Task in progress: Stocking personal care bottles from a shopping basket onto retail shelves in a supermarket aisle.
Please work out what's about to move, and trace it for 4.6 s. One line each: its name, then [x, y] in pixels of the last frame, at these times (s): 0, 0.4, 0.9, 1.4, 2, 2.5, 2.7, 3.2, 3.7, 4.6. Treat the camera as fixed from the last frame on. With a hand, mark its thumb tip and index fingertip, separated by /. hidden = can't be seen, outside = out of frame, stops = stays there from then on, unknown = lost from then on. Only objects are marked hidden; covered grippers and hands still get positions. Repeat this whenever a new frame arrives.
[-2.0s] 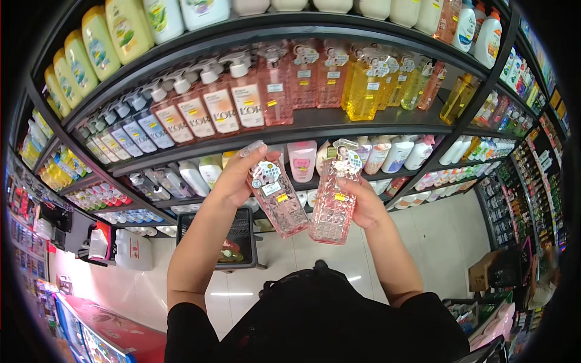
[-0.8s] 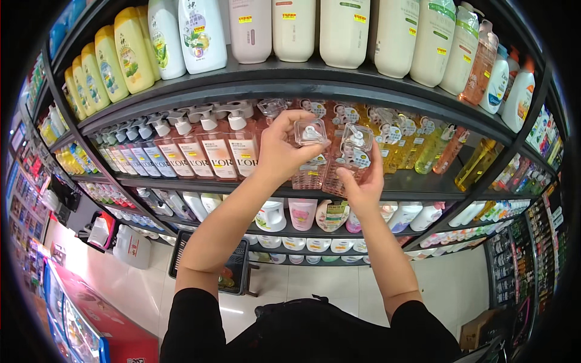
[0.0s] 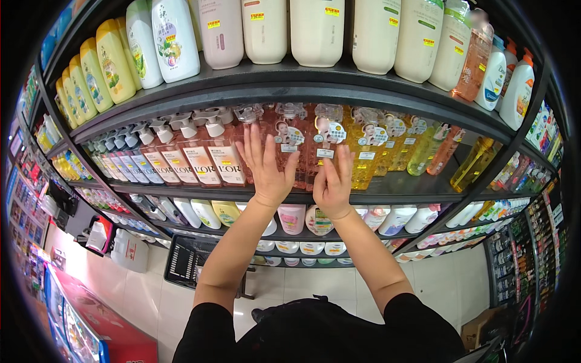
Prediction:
left hand: [294, 153]/[272, 133] [279, 156]/[279, 131] [288, 114]/[280, 109] [286, 113]/[277, 106] [288, 114]/[283, 107] [289, 112]/[275, 109] [280, 111]/[269, 106] [268, 104]/[262, 99] [270, 102]/[263, 96] [313, 205]/[310, 174]
right hand: [323, 170]/[327, 155] [321, 194]/[310, 178] [320, 196]/[312, 178] [325, 203]/[319, 187] [329, 121]/[333, 105] [331, 118]/[335, 104] [328, 119]/[331, 105] [338, 129]/[351, 102] [335, 182]/[373, 153] [345, 181]/[377, 157]

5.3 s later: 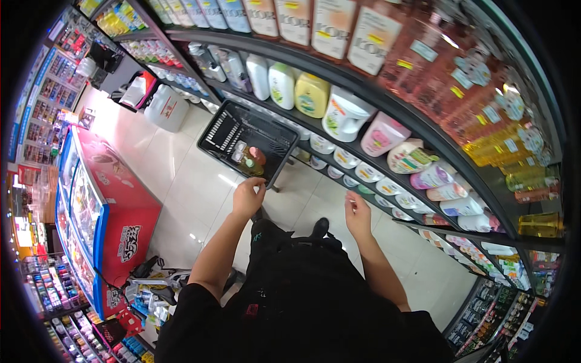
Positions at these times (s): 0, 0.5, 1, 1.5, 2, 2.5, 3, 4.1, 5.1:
yellow textured pump bottle: [241, 149] [241, 149] [236, 144] [231, 140] [223, 139] [212, 122] [266, 175] [343, 261] [525, 186]
yellow textured pump bottle: [239, 158] [239, 158] [239, 158] [241, 158] [234, 148] [244, 140] [304, 204] [385, 302] [529, 201]
left hand: [265, 186]/[265, 181] [224, 165]/[226, 163] [242, 156]/[253, 146] [227, 148]/[234, 139] [228, 143]/[225, 137] [204, 111]/[213, 109] [269, 130]/[286, 147] [336, 191]/[362, 208] [530, 164]/[526, 147]
right hand: [350, 201]/[353, 192] [274, 193]/[275, 193] [245, 173]/[251, 167] [245, 167]/[248, 161] [240, 160]/[248, 155] [273, 132]/[279, 128] [343, 172]/[322, 170] [406, 273]/[408, 249] [531, 191]/[541, 174]

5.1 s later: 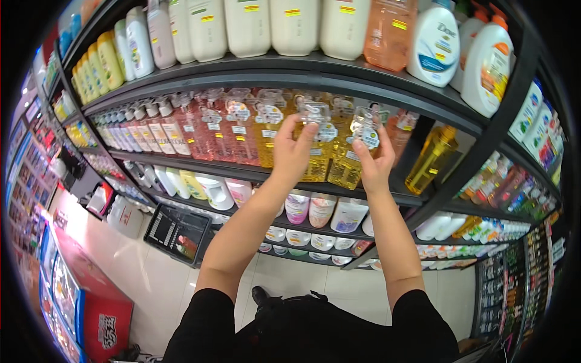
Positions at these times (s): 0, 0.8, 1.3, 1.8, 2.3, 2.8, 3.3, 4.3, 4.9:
yellow textured pump bottle: [314, 145] [312, 137] [296, 136] [309, 137] [307, 138] [298, 134] [298, 132] [299, 145] [299, 145]
yellow textured pump bottle: [353, 152] [342, 143] [330, 140] [335, 140] [333, 140] [330, 137] [331, 136] [336, 147] [336, 147]
left hand: [314, 126]/[310, 118] [307, 161]/[312, 144] [293, 181]/[293, 160] [300, 121]/[302, 95] [302, 123]/[300, 99] [306, 168]/[302, 144] [304, 174]/[302, 151] [204, 287]/[203, 275] [191, 278]/[188, 267]
right hand: [352, 143]/[365, 119] [337, 164]/[362, 143] [329, 170]/[345, 150] [338, 132]/[355, 111] [337, 135]/[347, 119] [328, 168]/[347, 147] [328, 168]/[348, 147] [290, 273]/[294, 264] [178, 259]/[179, 255]

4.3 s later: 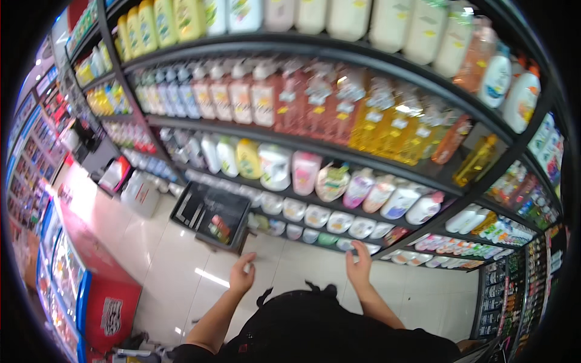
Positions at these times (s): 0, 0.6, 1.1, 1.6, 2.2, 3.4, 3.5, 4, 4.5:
orange pump bottle: [221, 223] [221, 223] [221, 223] [221, 223] [223, 226] [203, 197] [214, 205] [305, 274] [349, 268]
green pump bottle: [219, 231] [219, 231] [219, 231] [219, 231] [219, 233] [221, 199] [231, 215] [331, 306] [380, 294]
left hand: [253, 266]/[254, 253] [234, 256]/[230, 244] [200, 234]/[200, 229] [212, 225]/[219, 218] [220, 231]/[226, 222] [208, 177]/[220, 186] [225, 184]/[240, 191] [324, 249]/[347, 255] [367, 239]/[382, 243]
right hand: [350, 251]/[354, 242] [224, 235]/[223, 231] [232, 244]/[234, 240] [218, 241]/[227, 234] [221, 243]/[228, 234] [245, 200]/[238, 195] [261, 214]/[255, 207] [364, 311]/[355, 284] [404, 289]/[392, 268]

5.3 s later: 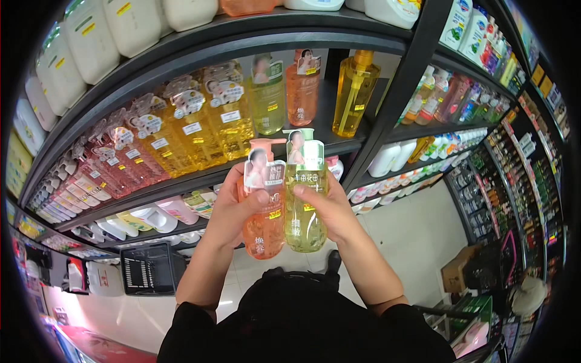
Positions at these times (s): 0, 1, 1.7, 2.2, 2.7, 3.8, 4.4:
orange pump bottle: [263, 203] [267, 116] [269, 107] [292, 108] [305, 101] [304, 96] [299, 103]
green pump bottle: [305, 195] [308, 108] [306, 104] [359, 122] [347, 130] [291, 134] [264, 117]
left hand: [260, 192]/[260, 166] [268, 118]/[242, 93] [278, 136]/[244, 116] [290, 135]/[259, 113] [297, 122]/[277, 102] [300, 180]/[262, 141] [282, 156]/[240, 129]
right hand: [296, 186]/[298, 166] [298, 122]/[306, 84] [304, 128]/[316, 99] [358, 148]/[363, 119] [349, 154]/[348, 122] [298, 164]/[298, 124] [301, 139]/[322, 105]

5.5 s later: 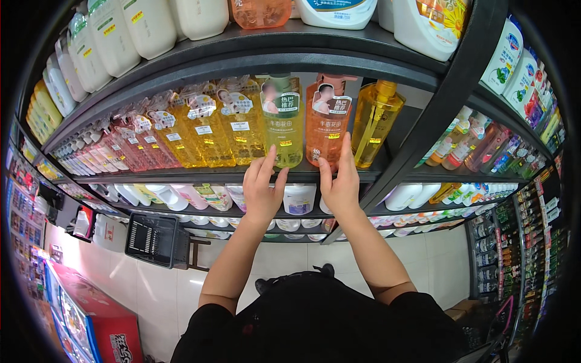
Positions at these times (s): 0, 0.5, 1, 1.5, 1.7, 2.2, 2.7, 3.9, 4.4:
left hand: [285, 172]/[273, 147] [286, 173]/[278, 148] [284, 170]/[278, 147] [286, 202]/[288, 185] [274, 230]/[274, 215] [212, 284]/[207, 274] [200, 254]/[197, 243] [116, 184]/[99, 166] [128, 184]/[111, 166]
right hand: [320, 162]/[346, 136] [321, 162]/[349, 136] [324, 161]/[345, 135] [326, 174]/[335, 146] [328, 174]/[334, 150] [334, 170]/[337, 153] [331, 171]/[332, 165] [152, 176]/[146, 155] [161, 184]/[153, 161]

